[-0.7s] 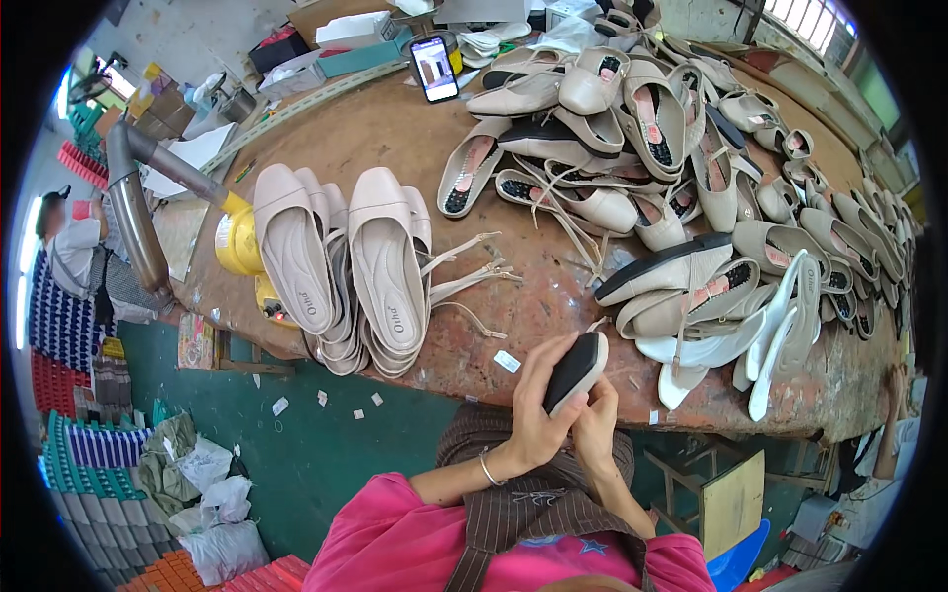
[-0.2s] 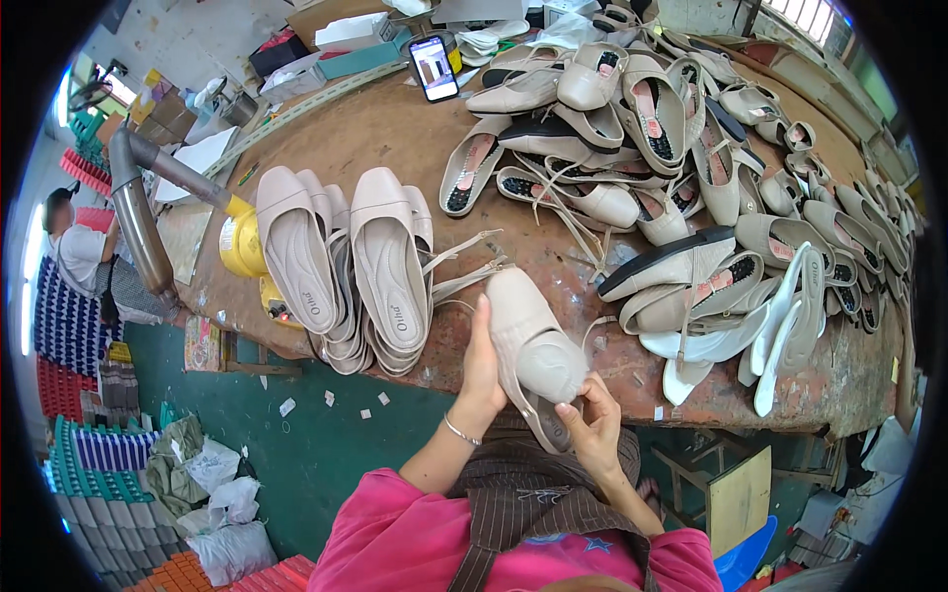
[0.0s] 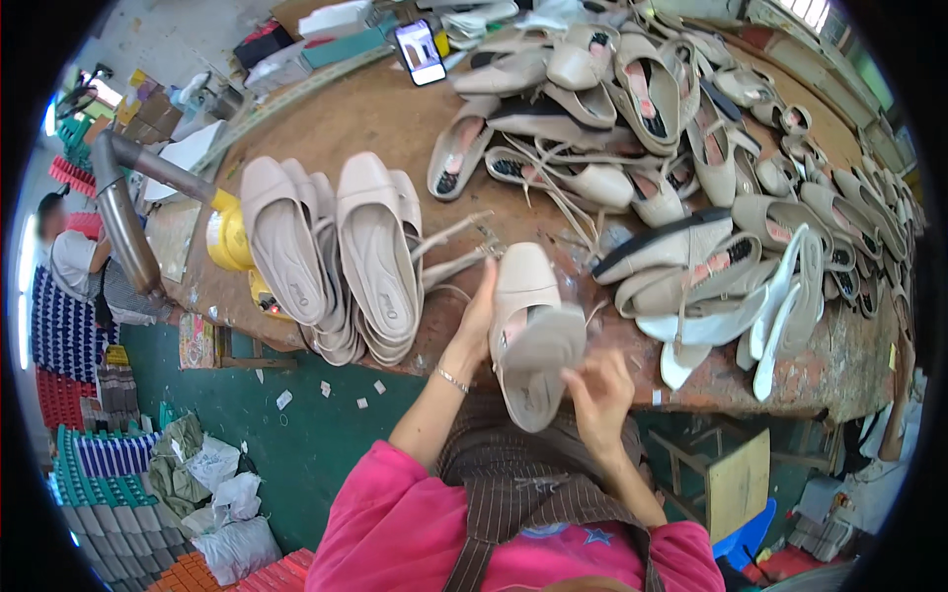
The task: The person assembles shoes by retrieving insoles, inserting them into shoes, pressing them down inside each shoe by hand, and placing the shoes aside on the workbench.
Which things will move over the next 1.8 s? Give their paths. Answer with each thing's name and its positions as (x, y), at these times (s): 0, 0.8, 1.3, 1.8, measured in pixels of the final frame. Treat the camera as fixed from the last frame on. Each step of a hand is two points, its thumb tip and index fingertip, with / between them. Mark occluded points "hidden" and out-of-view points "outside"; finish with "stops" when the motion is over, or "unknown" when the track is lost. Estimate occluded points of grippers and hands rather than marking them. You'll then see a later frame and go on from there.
beige ankle-strap shoe with black sole: (523, 318) (559, 342) (561, 356) (554, 318)
beige insole with white underside: (544, 349) (542, 334) (540, 326) (540, 348)
left hand: (490, 259)/(529, 264) (520, 347)/(505, 321) (530, 366)/(510, 334) (545, 445)/(549, 407)
right hand: (564, 369)/(577, 368) (542, 345)/(587, 302) (541, 303)/(591, 249) (529, 384)/(530, 346)

